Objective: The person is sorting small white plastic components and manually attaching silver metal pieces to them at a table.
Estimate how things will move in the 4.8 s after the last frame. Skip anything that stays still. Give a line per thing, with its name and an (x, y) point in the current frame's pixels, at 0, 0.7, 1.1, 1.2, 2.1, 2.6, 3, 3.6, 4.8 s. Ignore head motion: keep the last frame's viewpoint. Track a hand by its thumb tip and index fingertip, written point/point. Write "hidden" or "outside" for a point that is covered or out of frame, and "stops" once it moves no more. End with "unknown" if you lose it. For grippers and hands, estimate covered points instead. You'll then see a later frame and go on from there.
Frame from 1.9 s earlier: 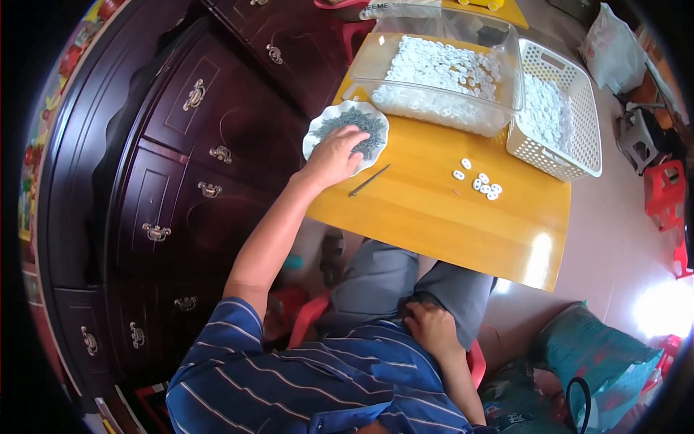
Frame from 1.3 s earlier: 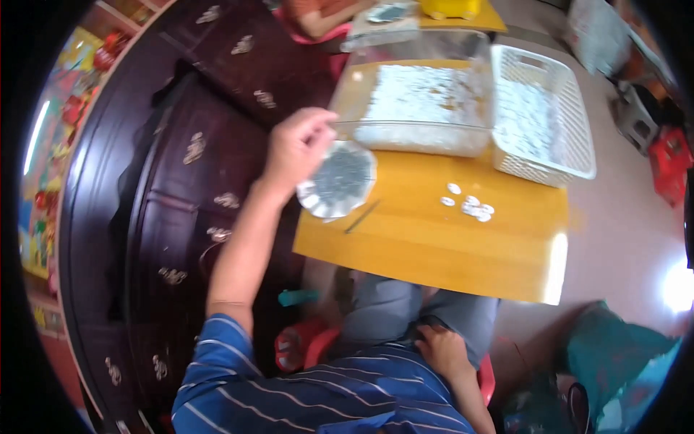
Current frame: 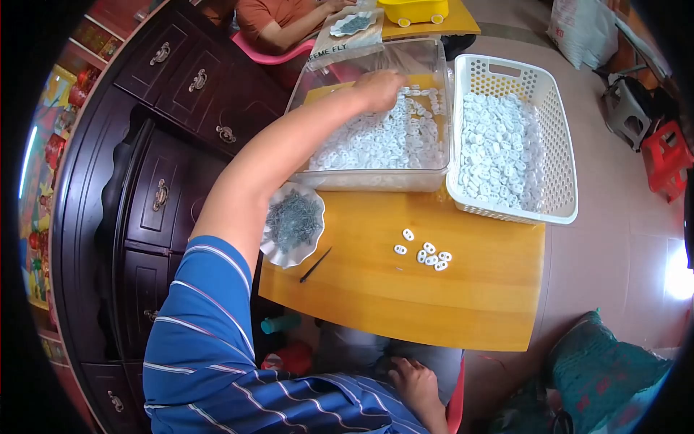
handful of white plastic pieces: hidden hidden hidden hidden (424, 123) (372, 62) (371, 207) (395, 255) (396, 260)
left hand: (392, 97)/(407, 92) (423, 141)/(421, 105) (427, 152)/(431, 118) (429, 152)/(432, 118) (429, 129)/(427, 119) (384, 56)/(384, 67) (377, 174)/(389, 188) (403, 254)/(399, 248) (368, 244)/(378, 233)

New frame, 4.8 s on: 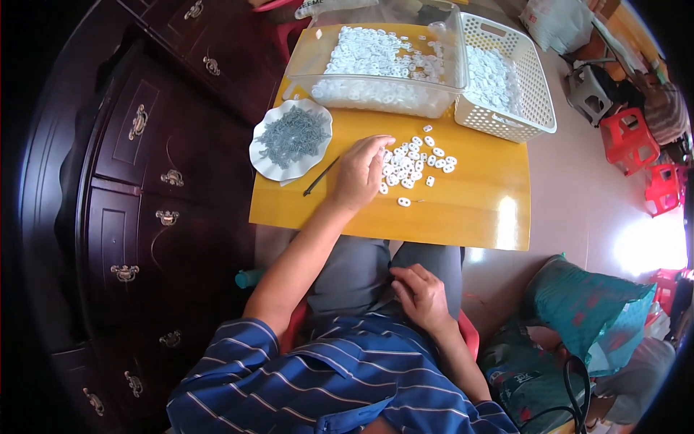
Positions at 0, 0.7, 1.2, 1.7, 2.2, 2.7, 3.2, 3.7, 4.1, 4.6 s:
pinch of silver metal pieces: hidden hidden hidden hidden hidden hidden hidden (302, 142) (300, 140) (390, 148)
left hand: (380, 149)/(389, 140) (372, 150)/(384, 138) (381, 162)/(392, 150) (384, 161)/(396, 152) (404, 194)/(411, 180) (417, 203)/(425, 185) (305, 148)/(305, 134) (305, 146)/(304, 144) (300, 142)/(299, 138) (384, 155)/(383, 153)
right hand: (397, 283)/(395, 272) (432, 196)/(453, 166) (447, 199)/(467, 176) (432, 212)/(444, 207) (434, 211)/(445, 210) (430, 209)/(441, 207) (434, 209)/(444, 206) (437, 207)/(444, 205) stops

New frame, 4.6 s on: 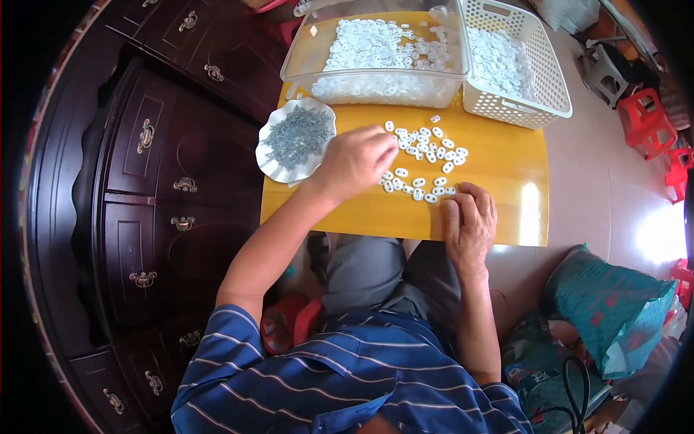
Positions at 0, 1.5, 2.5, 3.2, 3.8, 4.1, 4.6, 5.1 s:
pinch of silver metal pieces: (396, 142) (418, 158) (418, 158) hidden hidden hidden hidden hidden
white oval plastic piece: hidden hidden hidden hidden hidden hidden (458, 167) (469, 209)
left hand: (391, 150)/(389, 148) (298, 136)/(297, 134) (383, 264)/(382, 261) (401, 275)/(398, 276) (401, 273)/(397, 271) stops
right hand: (454, 202)/(458, 199) (471, 195)/(468, 193) (469, 188)/(470, 186) (462, 182)/(466, 180) (456, 183)/(460, 180) (461, 171)/(463, 165) (456, 169)/(463, 167) (471, 213)/(469, 211)

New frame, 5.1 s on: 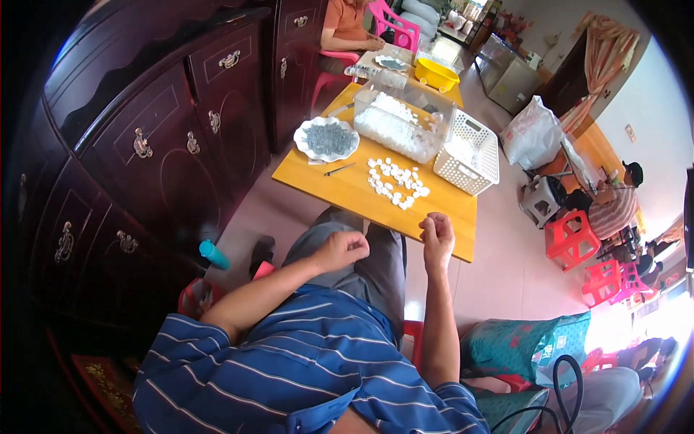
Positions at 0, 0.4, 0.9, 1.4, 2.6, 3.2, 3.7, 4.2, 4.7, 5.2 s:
small silver metal piece: hidden (365, 239) (369, 245) (366, 247) (366, 245) (373, 241) hidden hidden hidden (381, 239)
white oval plastic piece: (427, 217) (383, 243) (374, 245) (370, 247) (370, 244) (378, 240) (408, 235) (411, 233) (403, 234) (386, 238)
white oval plastic piece: hidden hidden hidden hidden hidden hidden (401, 204) (390, 214) (376, 219) (368, 233)
left hand: (366, 252)/(365, 252) (363, 239)/(365, 239) (368, 244)/(367, 244) (364, 246)/(364, 246) (362, 241)/(363, 243) (361, 231)/(364, 224) (393, 216)/(400, 201) (386, 224)/(388, 218) (374, 223)/(378, 219) (369, 235)/(375, 228)
right hand: (428, 219)/(426, 219) (382, 246)/(382, 240) (376, 244)/(366, 247) (371, 247)/(364, 253) (372, 246)/(368, 246) (378, 242)/(375, 243) (406, 236)/(404, 235) (409, 234)/(408, 233) (403, 236)/(401, 235) (387, 240)/(385, 241)

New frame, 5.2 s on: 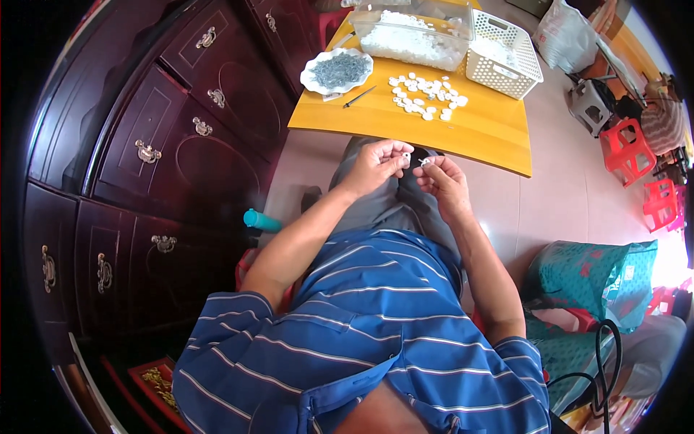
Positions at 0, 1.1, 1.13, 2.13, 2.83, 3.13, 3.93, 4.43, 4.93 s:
white oval plastic piece: (427, 162) (418, 168) (418, 167) (411, 168) (407, 170) (406, 171) (406, 173) (408, 166) (411, 177)
white oval plastic piece: (406, 159) (411, 165) (412, 165) (410, 167) (406, 169) (404, 170) (405, 172) (406, 165) (410, 178)
left hand: (407, 161)/(412, 153) (408, 168)/(417, 158) (409, 169)/(418, 158) (416, 177)/(418, 157) (411, 177)/(413, 164) (409, 176)/(410, 165) (410, 178)/(411, 169) (410, 173)/(413, 160) (411, 183)/(417, 171)
right hand: (429, 164)/(427, 165) (424, 169)/(419, 169) (423, 169)/(419, 170) (418, 167)/(412, 170) (415, 169)/(407, 170) (416, 168)/(408, 173) (414, 172)/(408, 178) (416, 167)/(408, 175) (418, 178)/(412, 188)

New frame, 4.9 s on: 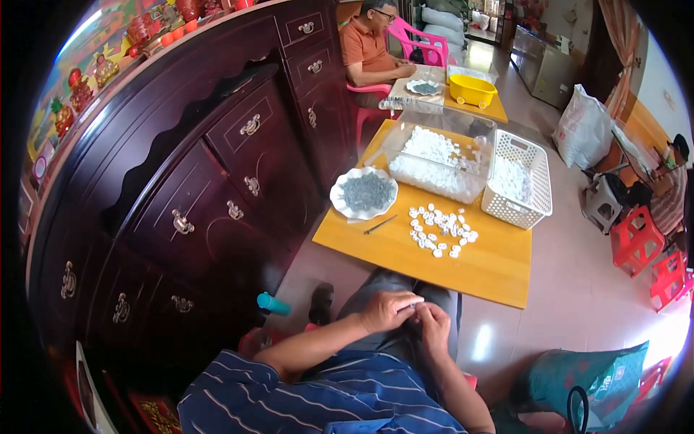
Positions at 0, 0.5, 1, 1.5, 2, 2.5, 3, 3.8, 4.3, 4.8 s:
white oval plastic piece: (413, 306) (470, 282) (487, 264) (488, 257) stops
white oval plastic piece: (412, 306) (470, 281) (487, 264) (488, 257) stops
small silver metal piece: hidden (457, 251) (457, 251) (458, 250) hidden hidden hidden (424, 251) (438, 259) (441, 264)
white oval plastic piece: hidden hidden hidden hidden (441, 251) (434, 246) (440, 247) (441, 277) (439, 280) (437, 281)
left hand: (414, 308)/(421, 299) (438, 280)/(443, 267) (446, 269)/(451, 262) (454, 270)/(452, 268) (421, 276)/(423, 273) (415, 262)/(416, 259) (416, 263)/(418, 259) (419, 266)/(425, 261) (430, 273)/(436, 260) (431, 275)/(436, 261)
right hand: (421, 304)/(413, 312) (476, 284)/(467, 291) (493, 265)/(495, 273) (495, 258)/(499, 261) (454, 253)/(455, 251) (439, 250)/(439, 243) (444, 248)/(446, 246) (444, 278)/(443, 274) (441, 281)/(442, 276) (439, 284)/(439, 279)

